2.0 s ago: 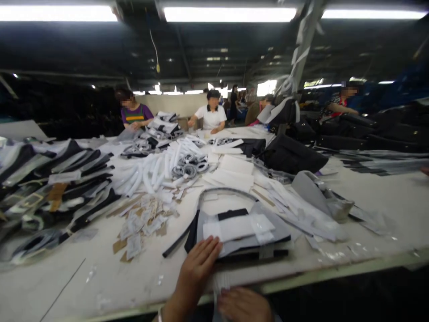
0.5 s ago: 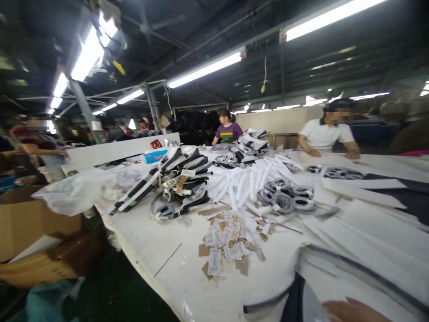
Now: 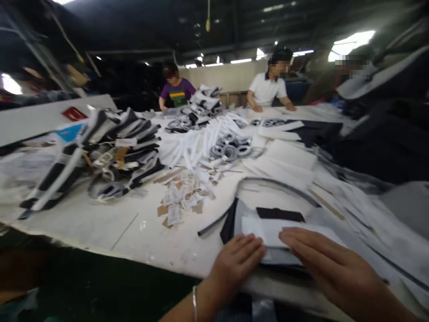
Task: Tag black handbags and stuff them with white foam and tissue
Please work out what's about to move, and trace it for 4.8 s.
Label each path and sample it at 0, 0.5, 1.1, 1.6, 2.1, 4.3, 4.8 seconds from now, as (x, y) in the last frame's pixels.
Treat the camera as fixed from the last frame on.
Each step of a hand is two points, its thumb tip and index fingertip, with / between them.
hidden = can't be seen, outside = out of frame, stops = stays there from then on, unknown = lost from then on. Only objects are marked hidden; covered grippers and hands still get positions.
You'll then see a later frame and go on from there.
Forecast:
translucent tissue strip: (263, 309) outside outside (264, 254) (261, 245) (245, 219) (245, 219)
left hand: (260, 264)/(268, 252) (257, 266)/(270, 253) (256, 265)/(269, 252) (252, 270)/(261, 262) (254, 265)/(262, 247) unknown
right hand: (300, 257)/(280, 242) outside outside/(273, 313) (270, 237)/(259, 239) (261, 230)/(264, 229) outside outside

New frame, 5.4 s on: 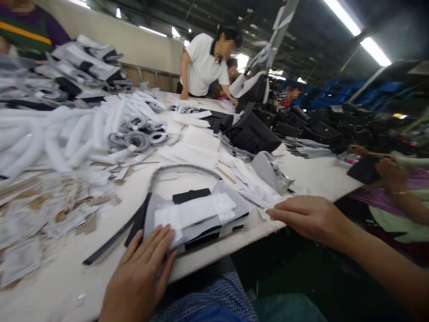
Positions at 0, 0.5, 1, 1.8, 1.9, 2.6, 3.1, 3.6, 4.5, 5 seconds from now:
black handbag wrapped in tissue: (191, 215) (191, 215) (191, 215) (191, 215) (191, 215) (191, 215) (191, 215) (191, 215) (190, 193) hidden
translucent tissue strip: (168, 224) (174, 231) (171, 231) (167, 226) (165, 225) (172, 225) (168, 223) (169, 228) hidden hidden
left hand: (174, 254)/(177, 231) (168, 250)/(174, 230) (166, 248)/(171, 235) (162, 248)/(171, 238) (162, 247)/(171, 237) (165, 246)/(172, 240) (165, 248)/(172, 237) (153, 243)/(158, 228) (150, 233)/(132, 205) (144, 144)/(141, 137)
right hand: (280, 217)/(266, 215) (172, 225)/(180, 220) (168, 218)/(173, 209) (167, 214)/(172, 199) (168, 206)/(172, 195) (159, 221)/(159, 200) (158, 203)/(162, 203) (193, 185)/(190, 177) (230, 186)/(235, 174) unknown

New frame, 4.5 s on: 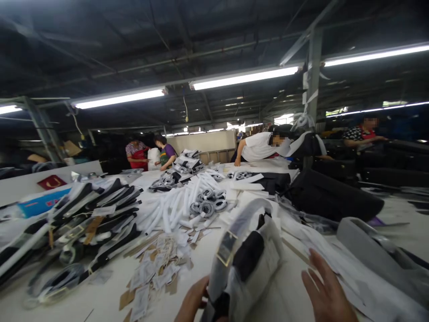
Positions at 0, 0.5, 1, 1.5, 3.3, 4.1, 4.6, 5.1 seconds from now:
black handbag wrapped in tissue: (249, 268) hidden hidden hidden (259, 307) (254, 291) (238, 292) (234, 294)
coiled wrapped shoulder strap: hidden (203, 208) (206, 212) (207, 217) (264, 234) (235, 223) (233, 240) (229, 236)
left hand: (215, 304)/(202, 269) (211, 212)/(208, 206) (207, 206)/(204, 203) (205, 211)/(206, 214) unknown

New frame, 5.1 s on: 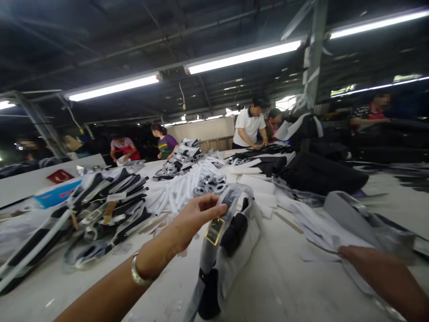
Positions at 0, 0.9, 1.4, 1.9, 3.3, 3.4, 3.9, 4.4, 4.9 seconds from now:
black handbag wrapped in tissue: (231, 246) (229, 250) (232, 250) (233, 260) (237, 259) (236, 258) (235, 255) stops
brown and white cardboard strip: (335, 249) (245, 215) (242, 226) (246, 209) (249, 194) (253, 201) (246, 221) (242, 226) (241, 218)
left hand: (228, 206)/(227, 208) (217, 202)/(218, 206) (218, 201)/(220, 201) (222, 203)/(221, 203) (228, 205)/(227, 198) (226, 204)/(225, 197) (224, 202)/(218, 193) (228, 203)/(221, 195) (229, 204)/(223, 195)
right hand: (352, 253)/(338, 251) (251, 220)/(247, 228) (245, 237)/(239, 241) (233, 218)/(231, 214) (236, 208)/(231, 210) (247, 210)/(236, 209) (255, 231)/(243, 235) (250, 234)/(243, 235) (246, 222)/(240, 225)

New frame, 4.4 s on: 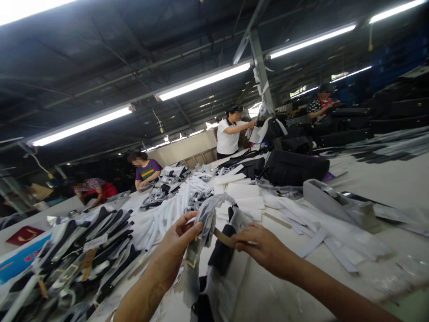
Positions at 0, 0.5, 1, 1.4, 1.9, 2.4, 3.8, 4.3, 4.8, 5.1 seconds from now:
black handbag wrapped in tissue: (220, 273) (218, 273) (221, 267) (222, 266) (225, 265) (217, 272) (214, 280) (213, 283) (220, 279) (227, 279)
coiled wrapped shoulder strap: (206, 225) (205, 227) (206, 225) (208, 226) (213, 221) (214, 222) (218, 211) (217, 213) (219, 211) (222, 214)
brown and white cardboard strip: (226, 239) (223, 231) (219, 228) (219, 227) (222, 223) hidden (211, 220) (212, 222) (213, 224) (214, 227)
left hand: (204, 220)/(201, 212) (205, 221)/(202, 212) (204, 221)/(201, 212) (204, 219)/(199, 208) (212, 220)/(206, 208) (214, 224)/(210, 215) (216, 224)/(213, 216) (208, 223)/(215, 223) (209, 235)/(213, 213) (204, 245)/(212, 218)
right hand: (234, 245)/(229, 248) (227, 234)/(224, 238) (221, 230)/(219, 232) (225, 231)/(224, 239) (214, 224)/(213, 224) (217, 215)/(212, 225) (214, 216)/(214, 215) (214, 219)/(220, 223) (209, 224)/(214, 225) (218, 223)/(218, 239)

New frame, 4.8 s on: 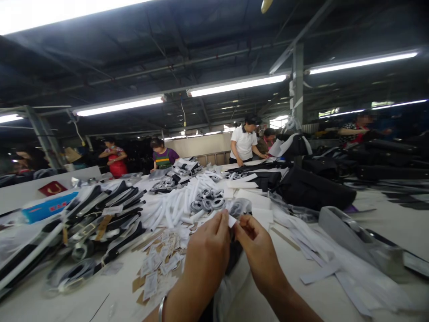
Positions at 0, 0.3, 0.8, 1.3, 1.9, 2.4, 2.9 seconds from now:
black handbag wrapped in tissue: (231, 273) (234, 276) (222, 270) (226, 265) (225, 260) (226, 262) (229, 269)
coiled wrapped shoulder strap: (238, 211) (238, 215) (229, 215) (227, 220) (212, 228) (211, 228) (233, 222)
brown and white cardboard strip: (231, 221) (230, 224) (222, 222) (222, 228) (208, 225) (205, 224) (229, 227)
left hand: (225, 231)/(232, 211) (219, 238)/(229, 216) (237, 225)/(228, 208) (251, 224)/(235, 207) (234, 217)/(218, 204) (227, 213)/(213, 202) (238, 218)/(229, 206)
right hand: (231, 219)/(232, 222) (241, 221)/(237, 236) (242, 223)/(233, 216) (260, 226)/(251, 218) (375, 226)/(376, 234) (401, 259)/(405, 264) (290, 240)/(291, 254)

